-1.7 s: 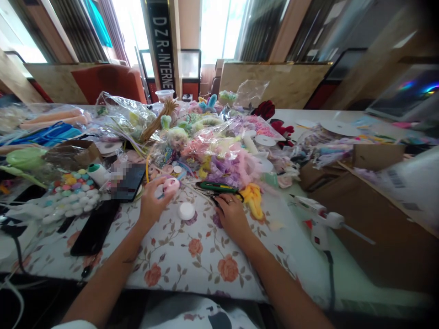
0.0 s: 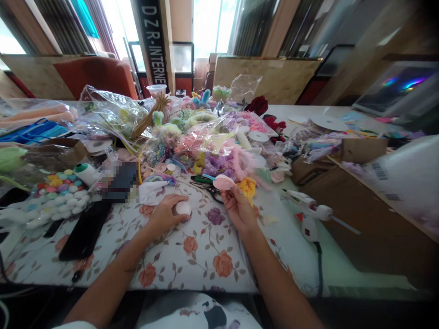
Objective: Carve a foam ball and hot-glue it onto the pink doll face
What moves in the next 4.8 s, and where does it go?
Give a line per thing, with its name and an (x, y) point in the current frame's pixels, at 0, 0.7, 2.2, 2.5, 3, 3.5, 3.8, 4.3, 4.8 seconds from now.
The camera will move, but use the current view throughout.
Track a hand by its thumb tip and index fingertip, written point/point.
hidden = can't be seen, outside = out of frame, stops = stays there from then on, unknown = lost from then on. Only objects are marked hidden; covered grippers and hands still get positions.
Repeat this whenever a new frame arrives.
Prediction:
pink doll face with blue stick: (224, 183) (209, 189) hidden (175, 189) stops
white foam half ball: (183, 209) (199, 205) (199, 204) (200, 204) (204, 207) (208, 203) (198, 211) (206, 200) (195, 208)
left hand: (189, 216)/(188, 199) (174, 184)/(180, 183) (194, 198)/(194, 190) (206, 210)/(202, 197) (199, 200)/(198, 203) (188, 207)/(187, 212) (186, 200)/(189, 196) (177, 192)/(176, 189) (178, 194)/(174, 185)
right hand: (232, 184)/(233, 185) (220, 194)/(218, 188) (195, 212)/(204, 200) (205, 210)/(200, 198) (200, 210)/(203, 204) (207, 208)/(212, 203) (204, 217)/(198, 214) (203, 201)/(205, 210) (194, 212)/(203, 217)

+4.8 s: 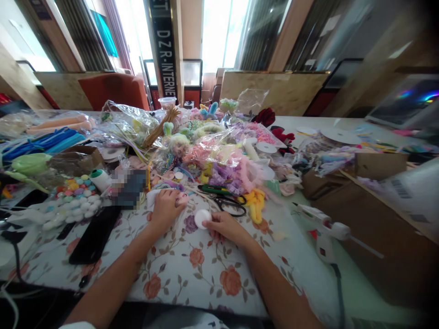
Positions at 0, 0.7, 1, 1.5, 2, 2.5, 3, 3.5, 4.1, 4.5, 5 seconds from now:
pink doll face with blue stick: (180, 199) (180, 200) (187, 201) (183, 202) (175, 196) (162, 189) (177, 196) (240, 205) (208, 223) (216, 204) (182, 204)
white foam half ball: (202, 218) (202, 214) (202, 214) (202, 214) (202, 214) (202, 214) (202, 214) (202, 214) (183, 199) (188, 209) (186, 206)
thin cream headband: (185, 187) (195, 198) (198, 191) (200, 188) (210, 163) (189, 146) (182, 155) stops
small peach scrap: (279, 236) (279, 236) (279, 236) (279, 236) (279, 236) (279, 236) (279, 236) (279, 236) (279, 236) (279, 236) (267, 227)
left hand: (185, 203)/(182, 193) (183, 198)/(183, 196) (192, 202)/(190, 196) (185, 207)/(187, 200) (174, 197)/(180, 195) (159, 188)/(167, 186) (181, 201)/(181, 191) (197, 210)/(196, 201) (190, 207)/(183, 191) (194, 212)/(193, 197) (187, 207)/(184, 191)
right hand: (202, 222)/(211, 229) (203, 214)/(212, 219) (210, 209)/(213, 202) (218, 195)/(219, 192) (227, 195)/(222, 184) (183, 183)/(184, 164) (191, 203)/(188, 199) (247, 203)/(246, 202) (218, 220)/(214, 215) (224, 213)/(221, 207) (270, 228)/(267, 225)

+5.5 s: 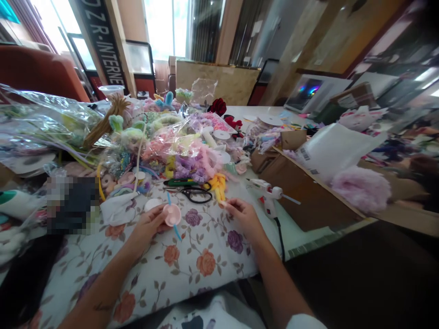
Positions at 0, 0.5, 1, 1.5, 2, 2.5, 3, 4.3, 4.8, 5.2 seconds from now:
pink doll face with blue stick: (172, 215) (168, 214) (168, 212) (168, 212) (168, 212) (170, 212) (162, 212) (151, 201) (145, 201) (144, 204)
white hot glue gun: (268, 191) (268, 191) (268, 191) (268, 191) (268, 191) (268, 191) (269, 192) (198, 218) (198, 218) (186, 220)
small peach scrap: (223, 204) (178, 206) (124, 190) outside hidden hidden hidden hidden hidden hidden
left hand: (168, 209)/(171, 205) (170, 211)/(172, 205) (123, 190)/(122, 189) outside (96, 174)/(90, 181) (169, 214)/(168, 202) (164, 207)/(163, 208) (146, 201)/(150, 197) (142, 200)/(141, 192) (145, 203)/(142, 196)
right hand: (225, 203)/(226, 206) (180, 205)/(182, 207) (189, 197)/(189, 196) (186, 200)/(186, 199) (189, 199)/(189, 199) (266, 208)/(268, 204) (261, 203)/(265, 207) (188, 234)/(187, 226) (188, 233)/(187, 226) (180, 233)/(183, 244)

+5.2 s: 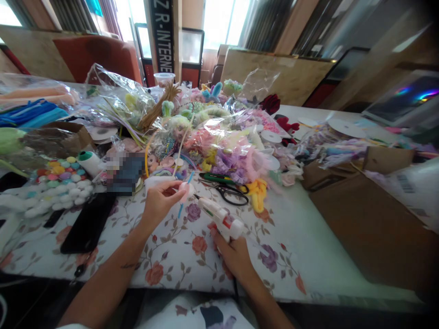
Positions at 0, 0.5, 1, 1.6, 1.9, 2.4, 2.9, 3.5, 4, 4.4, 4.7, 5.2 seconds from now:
pink doll face with blue stick: (185, 191) (187, 196) (187, 197) (186, 195) (186, 193) (187, 189) (190, 192) (189, 191) (189, 189) (187, 187) (187, 188) (183, 182)
white hot glue gun: (221, 218) (219, 217) (221, 217) (220, 216) (219, 218) (216, 219) (224, 216) (222, 217) (220, 219) (219, 219) (217, 221) (262, 217)
left hand: (186, 190)/(183, 183) (187, 192)/(185, 185) (188, 192)/(185, 186) (187, 192)/(185, 185) (186, 191)/(184, 183) (187, 190)/(184, 181) (189, 193)/(188, 184) (190, 193)/(187, 183) (188, 191)/(186, 182) (187, 190)/(185, 181) (187, 190)/(185, 181) (176, 180)/(176, 175)
right hand: (213, 229)/(213, 240) (210, 227)/(214, 241) (211, 226)/(215, 240) (210, 227)/(215, 242) (210, 227)/(215, 243) (208, 229)/(211, 244) (212, 225)/(215, 239) (211, 226)/(214, 242) (210, 229)/(213, 243) (210, 229)/(214, 243) (209, 231)/(212, 245) (252, 227)/(248, 230)

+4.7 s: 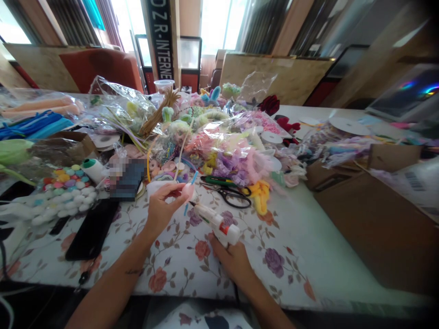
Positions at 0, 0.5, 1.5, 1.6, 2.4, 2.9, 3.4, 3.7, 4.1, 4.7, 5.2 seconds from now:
pink doll face with blue stick: (188, 192) (184, 186) (203, 201) (209, 206) (224, 205) (227, 202) (227, 202) (223, 203) (224, 203) (226, 202) (221, 206)
white foam half ball: hidden (191, 193) (191, 193) (191, 193) (191, 193) (190, 194) (206, 197) (207, 201) (207, 201) (209, 203) (214, 205)
white hot glue gun: (219, 225) (264, 220) (340, 219) stops
left hand: (188, 194)/(186, 185) (177, 185)/(177, 180) (199, 201)/(198, 196) (204, 204)/(205, 199) (198, 202)/(197, 202) (193, 200)/(189, 187) (207, 205)/(207, 186) (207, 211)/(205, 193) (210, 211)/(205, 193) (210, 210)/(211, 191) (213, 214)/(212, 195)
right hand: (211, 236)/(216, 250) (255, 231)/(252, 234) (326, 236)/(327, 240) (283, 229)/(280, 221) (226, 214)/(225, 195) (227, 214)/(228, 193) (225, 214)/(228, 191) (222, 216)/(224, 193) (224, 216)/(227, 193) (228, 213)/(229, 192) (218, 221)/(221, 196)

